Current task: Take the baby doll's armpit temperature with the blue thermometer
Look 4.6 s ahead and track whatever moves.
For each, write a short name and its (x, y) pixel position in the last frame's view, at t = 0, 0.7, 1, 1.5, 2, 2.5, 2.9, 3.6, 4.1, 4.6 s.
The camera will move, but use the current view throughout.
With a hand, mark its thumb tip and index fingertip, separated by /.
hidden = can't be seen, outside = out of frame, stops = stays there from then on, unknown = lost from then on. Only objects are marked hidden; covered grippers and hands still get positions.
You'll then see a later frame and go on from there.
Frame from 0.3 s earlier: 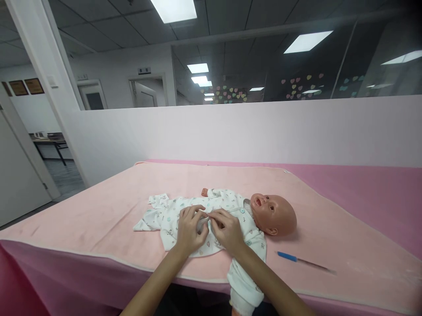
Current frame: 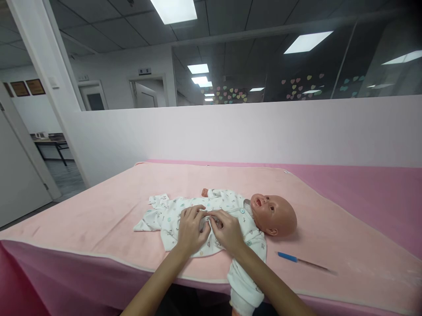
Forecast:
blue-capped thermometer: (303, 261) (303, 261) (303, 261) (303, 261) (303, 261) (303, 261) (303, 261) (303, 261) (303, 261) (308, 246)
left hand: (206, 222)/(209, 217) (204, 222)/(208, 218) (204, 223)/(208, 219) (204, 220)/(207, 218) (205, 219)/(208, 218) (205, 220)/(208, 219) (194, 211)/(193, 219) (206, 221)/(207, 220) (200, 220)/(204, 219) (200, 219)/(204, 219)
right hand: (214, 219)/(206, 215) (212, 218)/(207, 216) (212, 218)/(207, 217) (213, 216)/(208, 216) (213, 216)/(209, 216) (214, 215)/(209, 216) (214, 214)/(211, 216) (222, 211)/(219, 206) (325, 269)/(323, 263) (318, 240)/(313, 245)

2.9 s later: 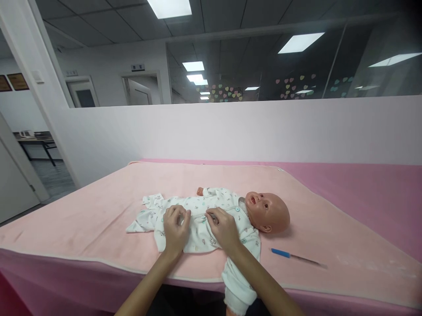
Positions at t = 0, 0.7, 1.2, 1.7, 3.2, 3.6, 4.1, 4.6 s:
blue-capped thermometer: (295, 256) (295, 256) (295, 256) (300, 243) (317, 196) (280, 205) (276, 182) (254, 220)
left hand: (188, 211)/(187, 219) (200, 221)/(201, 220) (194, 220)/(198, 219) stops
right hand: (208, 213)/(205, 215) (216, 210)/(214, 205) (316, 263)/(314, 258) (309, 237)/(305, 241) (296, 197)/(290, 202) (270, 189)/(265, 200) (258, 184)/(256, 190) (259, 198)/(257, 212)

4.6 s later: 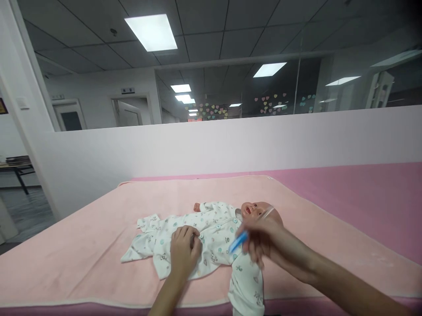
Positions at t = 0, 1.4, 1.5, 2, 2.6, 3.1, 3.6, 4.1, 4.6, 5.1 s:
blue-capped thermometer: (252, 230) (253, 206) (253, 205) (280, 170) (226, 237) (236, 220) (262, 206) (278, 234) (287, 251) (287, 251)
left hand: (195, 239)/(198, 240) (195, 238)/(198, 239) (195, 238)/(199, 239) (195, 237)/(199, 238) (196, 237)/(200, 238) (196, 237)/(199, 237) (196, 237)/(199, 238) (197, 227)/(202, 226) (234, 224)/(236, 224) (228, 222)/(231, 218)
right hand: (253, 209)/(253, 222) (245, 198)/(241, 207) (242, 200)/(238, 211) (265, 171)/(257, 177) (225, 216)/(217, 234) (233, 199)/(232, 221) (231, 209)/(227, 233) (300, 257)/(292, 249) (271, 257)/(283, 243) (233, 224)/(223, 212)

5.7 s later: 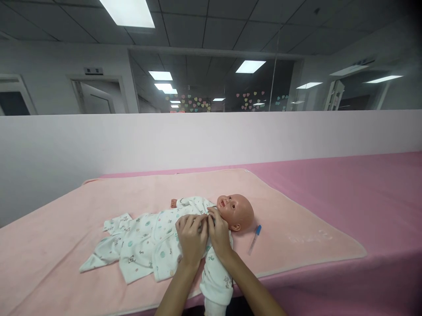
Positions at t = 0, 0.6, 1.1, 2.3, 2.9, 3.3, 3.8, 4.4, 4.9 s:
left hand: (205, 219)/(207, 217) (192, 227)/(196, 224) (191, 229)/(193, 229) (172, 236)/(179, 234) (175, 233)/(180, 233) (173, 233)/(180, 231) (172, 233)/(177, 231) (187, 216)/(188, 213) (201, 222)/(204, 223)
right hand: (211, 216)/(206, 210) (202, 226)/(196, 215) (203, 228)/(195, 222) (199, 222)/(194, 223) (181, 236)/(177, 235) (178, 233)/(181, 236) (185, 231)/(183, 234) (249, 240)/(248, 241) (268, 252)/(263, 250)

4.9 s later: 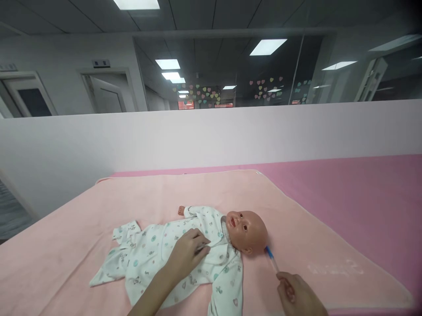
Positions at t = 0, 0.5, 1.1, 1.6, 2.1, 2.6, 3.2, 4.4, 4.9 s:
blue-capped thermometer: (276, 268) (238, 221) hidden hidden hidden hidden hidden hidden hidden
left hand: (209, 248)/(212, 248) (192, 201)/(191, 207) (203, 211)/(200, 215) (164, 250)/(175, 253) (202, 206)/(199, 216) (200, 207)/(195, 222) (200, 209)/(196, 221) (221, 229)/(220, 223) (199, 208)/(201, 207)
right hand: (283, 283)/(278, 279) (253, 226)/(251, 225) (208, 210)/(203, 209) (224, 236)/(215, 240) (237, 207)/(235, 214) (252, 203)/(247, 206) (253, 202)/(247, 207) (252, 203)/(248, 209) (207, 225)/(206, 230)

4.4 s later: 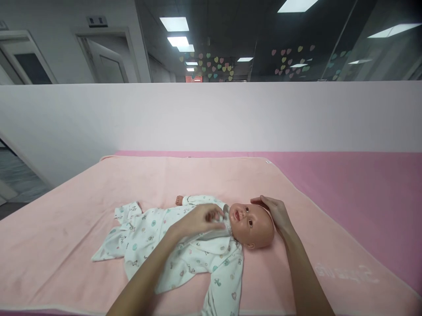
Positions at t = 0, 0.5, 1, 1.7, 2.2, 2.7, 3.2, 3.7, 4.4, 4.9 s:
blue-capped thermometer: hidden hidden (212, 203) (207, 220) (207, 222) (280, 268) (272, 263) stops
left hand: (223, 224)/(222, 215) (200, 197)/(203, 196) (209, 205)/(213, 204) (222, 222)/(219, 227) (222, 226)/(222, 228) (217, 221)/(223, 223) (217, 220)/(221, 221) (216, 221)/(221, 222) (219, 231)/(221, 224) (213, 227)/(219, 226)
right hand: (261, 197)/(255, 202) (208, 217)/(206, 221) (239, 212)/(231, 218) (238, 227)/(227, 218) (236, 233)/(226, 225) (304, 273)/(296, 265) (287, 268)/(285, 252) (225, 234)/(221, 231) (222, 231)/(219, 228) (221, 231)/(218, 228)

